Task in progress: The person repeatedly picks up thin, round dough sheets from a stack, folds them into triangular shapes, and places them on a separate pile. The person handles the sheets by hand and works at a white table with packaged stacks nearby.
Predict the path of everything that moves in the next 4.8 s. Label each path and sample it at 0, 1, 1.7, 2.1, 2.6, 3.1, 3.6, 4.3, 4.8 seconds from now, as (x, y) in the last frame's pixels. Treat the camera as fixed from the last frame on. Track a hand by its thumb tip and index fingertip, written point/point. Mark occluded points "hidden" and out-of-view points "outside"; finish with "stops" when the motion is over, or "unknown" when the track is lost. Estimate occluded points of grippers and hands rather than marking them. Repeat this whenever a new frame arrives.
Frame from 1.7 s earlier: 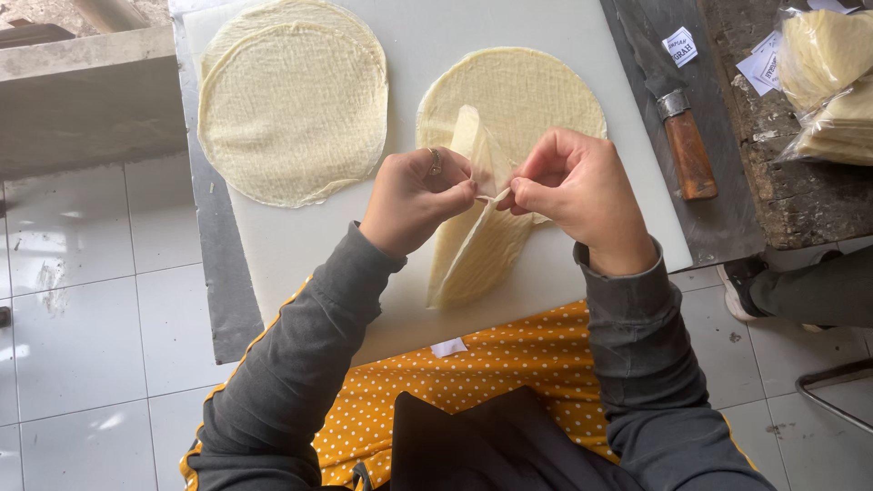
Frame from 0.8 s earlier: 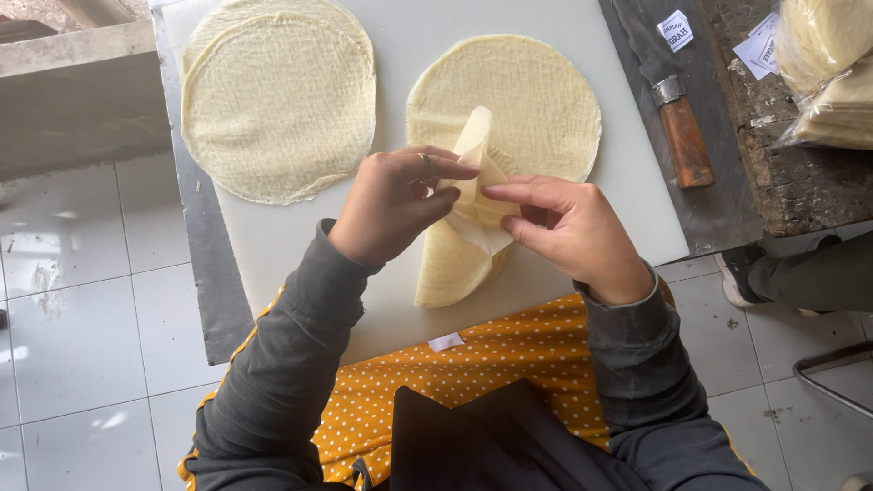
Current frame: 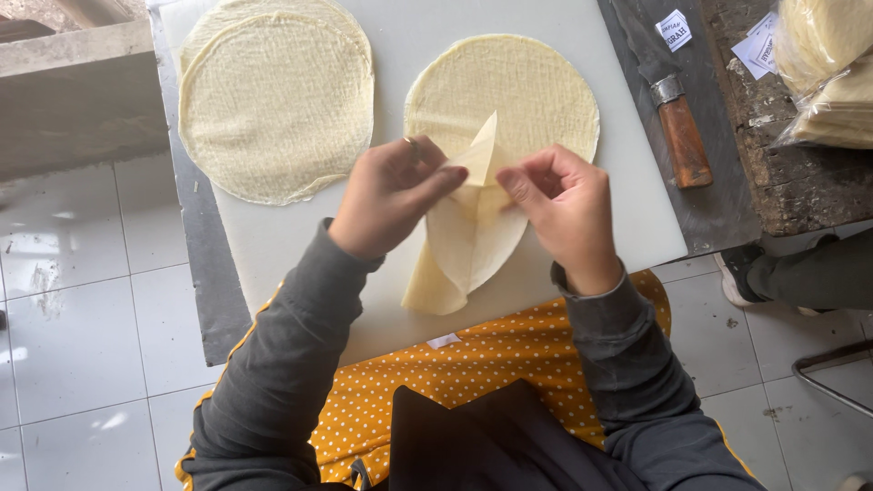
thin round dough sheet: (484, 211) (486, 217) (473, 217) (499, 97) outside outside outside (454, 9) outside
thin round dough sheet: (457, 221) (455, 226) (445, 231) (468, 97) outside outside outside (414, 13) outside
left hand: (459, 176)/(447, 180) (456, 167)/(447, 153) (454, 175)/(455, 153) outside outside outside outside outside outside
right hand: (506, 175)/(513, 179) (509, 172)/(519, 149) (504, 168)/(507, 167) outside outside outside outside outside outside

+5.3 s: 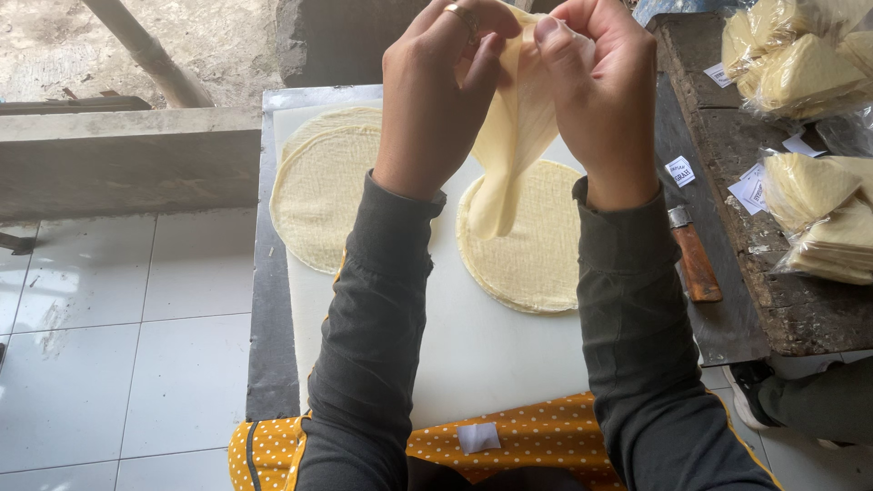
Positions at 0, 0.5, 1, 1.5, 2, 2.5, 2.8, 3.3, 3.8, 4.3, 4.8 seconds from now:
thin round dough sheet: (516, 116) (557, 124) (494, 109) (505, 80) (511, 105) (514, 82) (489, 40) (487, 59) (512, 149) (597, 211) (608, 175)
thin round dough sheet: (505, 120) (545, 127) (485, 120) (493, 86) (478, 109) (492, 94) (479, 46) (471, 70) (494, 149) (565, 214) (563, 173)
left hand: (495, 34)/(505, 29) (554, 155)/(543, 123) (494, 39)/(496, 54) (465, 14)/(449, 3) (464, 27)/(446, 29) (473, 32)/outside (432, 0)/outside outside (484, 81)/(467, 30) (593, 172)/(558, 99) (554, 125)/(530, 108)
right hand: (554, 28)/(544, 41) outside (525, 83)/outside (530, 28)/(549, 7) (538, 47)/(543, 26) (592, 12)/outside (547, 56)/outside (491, 78)/(496, 44) (536, 78)/(564, 62) (594, 135)/(588, 119) (685, 130)/(656, 94)

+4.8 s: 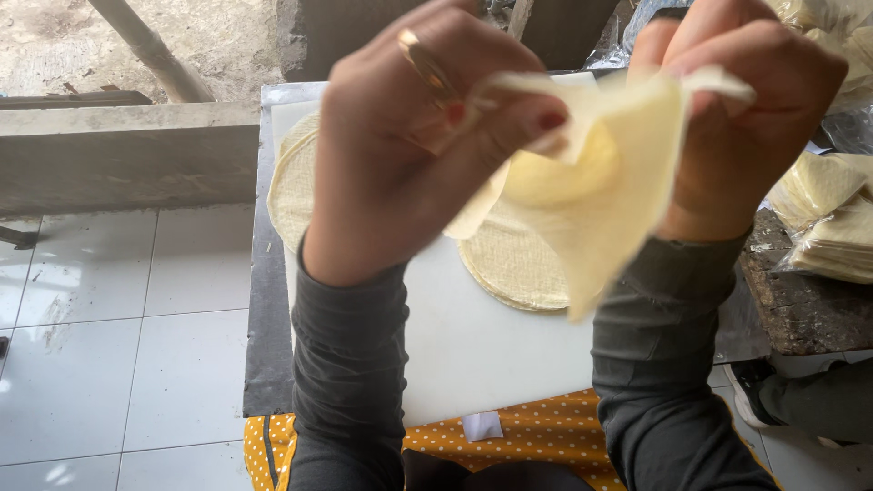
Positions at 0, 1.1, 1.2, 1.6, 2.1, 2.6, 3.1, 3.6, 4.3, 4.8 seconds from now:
thin round dough sheet: (607, 170) (618, 110) (613, 98) (642, 85) (667, 83) (786, 111) (605, 279) (623, 284) (630, 155) (545, 203)
thin round dough sheet: (559, 164) (505, 88) (492, 86) (453, 78) (396, 73) (277, 126) (332, 169) stops
left hand: (552, 119)/(529, 102) outside outside outside (132, 16)/outside (179, 28)/outside (551, 217)/(540, 159) (596, 304)/(581, 226) (541, 133)/(541, 131) (493, 245)/(497, 249)
right hand: (685, 126)/(657, 91) (641, 43)/(647, 21) (651, 56)/(665, 9) (712, 65)/(730, 13) (804, 34)/(798, 63) (797, 68)/(773, 91) (591, 209)/(610, 209) (609, 255)/(619, 265) (657, 151)/(670, 148) (600, 245)/(591, 243)

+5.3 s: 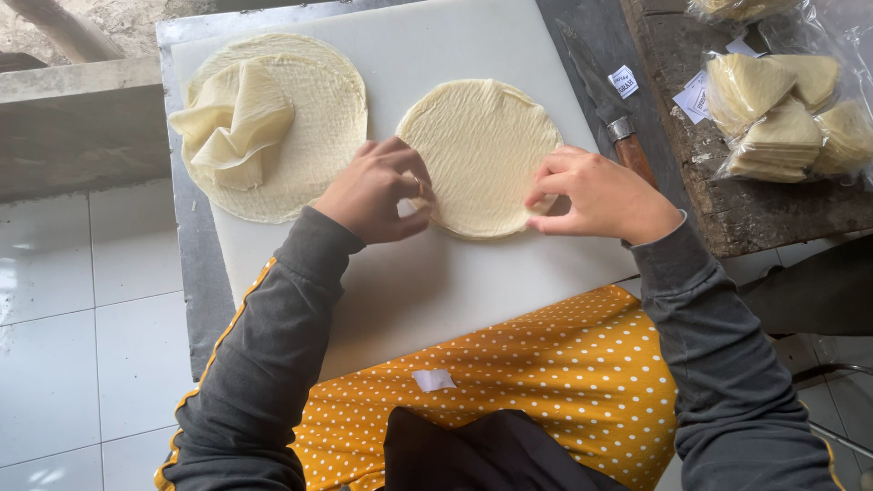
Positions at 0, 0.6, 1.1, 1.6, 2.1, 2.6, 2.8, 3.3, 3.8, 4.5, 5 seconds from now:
thin round dough sheet: (235, 123) (235, 123) (273, 124) (431, 211) (509, 195) (481, 163) stops
thin round dough sheet: (300, 142) (300, 142) (300, 142) (300, 142) (300, 142) (300, 142) (300, 142) (300, 142) (300, 142) (290, 138) (281, 177)
left hand: (423, 213)/(423, 207) (412, 165)/(402, 154) (265, 98)/(262, 94) (420, 196)/(407, 156) (416, 166)/(412, 159) (415, 134)/(398, 138) (413, 135)/(400, 140) (406, 147)/(400, 153) (394, 141)/(382, 124) (317, 100)/(313, 98) (334, 120)/(329, 126)
right hand: (533, 218)/(533, 203) (458, 194)/(454, 132) (446, 183)/(451, 107) (480, 175)/(474, 171) (585, 127)/(583, 116) (531, 143)/(532, 95) (541, 122)/(544, 88) (546, 121)/(545, 96) (459, 186)/(459, 126) (368, 120)/(357, 115) (404, 97)/(401, 73)

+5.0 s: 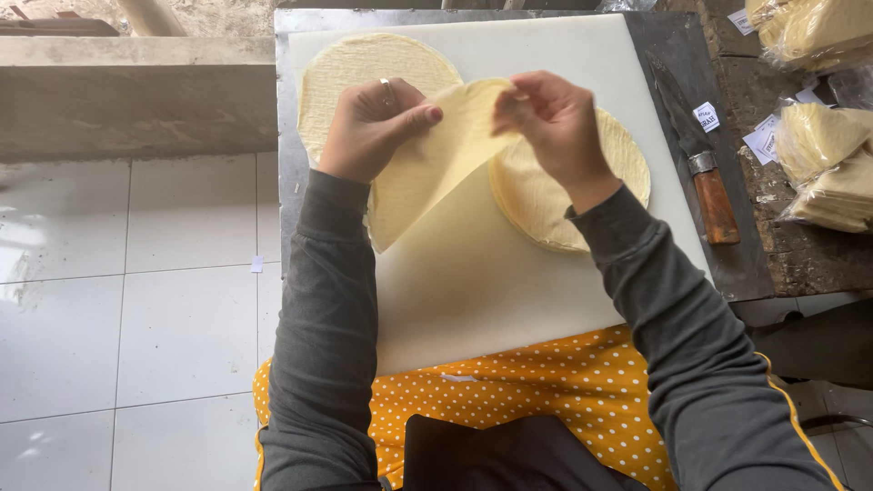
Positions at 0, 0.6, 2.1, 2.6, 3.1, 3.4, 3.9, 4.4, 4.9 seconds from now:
thin round dough sheet: (436, 157) (558, 160) (533, 172) (533, 170) (534, 169) (531, 167) (534, 168) (533, 167) (552, 160)
left hand: (434, 113)/(425, 118) (461, 143)/(459, 150) (531, 211)/(532, 218) (525, 208)/(519, 205) (543, 210)/(526, 194) (533, 205)/(531, 210) (522, 203)/(513, 195) (520, 219)/(532, 210) (455, 130)/(495, 135)
right hand: (502, 100)/(500, 78) (615, 87)/(614, 79) (552, 215)/(545, 218) (560, 208)/(553, 216) (550, 212)/(545, 204) (545, 210)/(541, 203) (529, 223)/(537, 209) (540, 228)/(553, 198) (555, 195)/(554, 174)

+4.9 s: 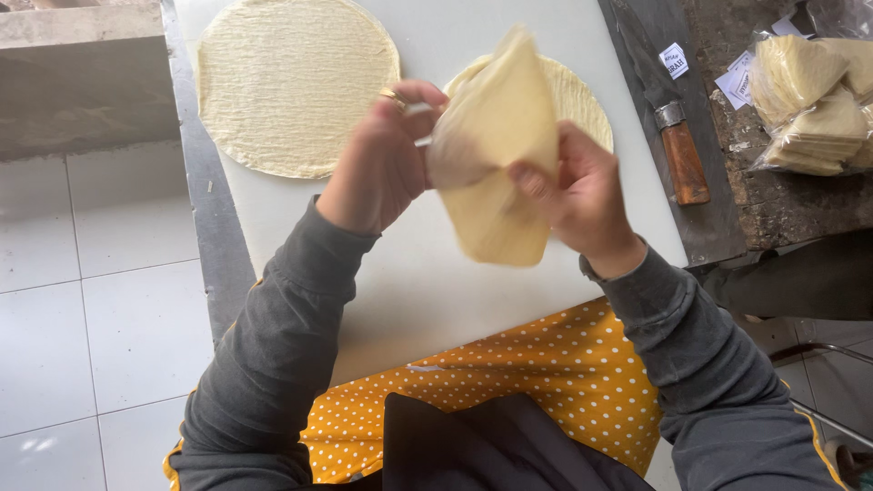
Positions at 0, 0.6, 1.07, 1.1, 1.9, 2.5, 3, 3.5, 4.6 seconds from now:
thin round dough sheet: (499, 153) (495, 161) (497, 170) (497, 170) (505, 171) (503, 173) (506, 172) (506, 174) (505, 179)
left hand: (383, 111)/(438, 110) (474, 169)/(489, 173) (492, 195)/(499, 200) (493, 196)/(500, 200) (507, 225)/(505, 220) (503, 217)/(505, 214) (517, 233)/(488, 211) (497, 193)/(482, 190) (496, 179)/(476, 139)
right hand: (515, 173)/(515, 146) (521, 159)/(528, 148) (509, 208)/(517, 193) (507, 210)/(516, 194) (523, 216)/(523, 210) (522, 211)/(517, 211) (505, 214)/(522, 206) (527, 199)/(516, 181) (517, 181)/(532, 170)

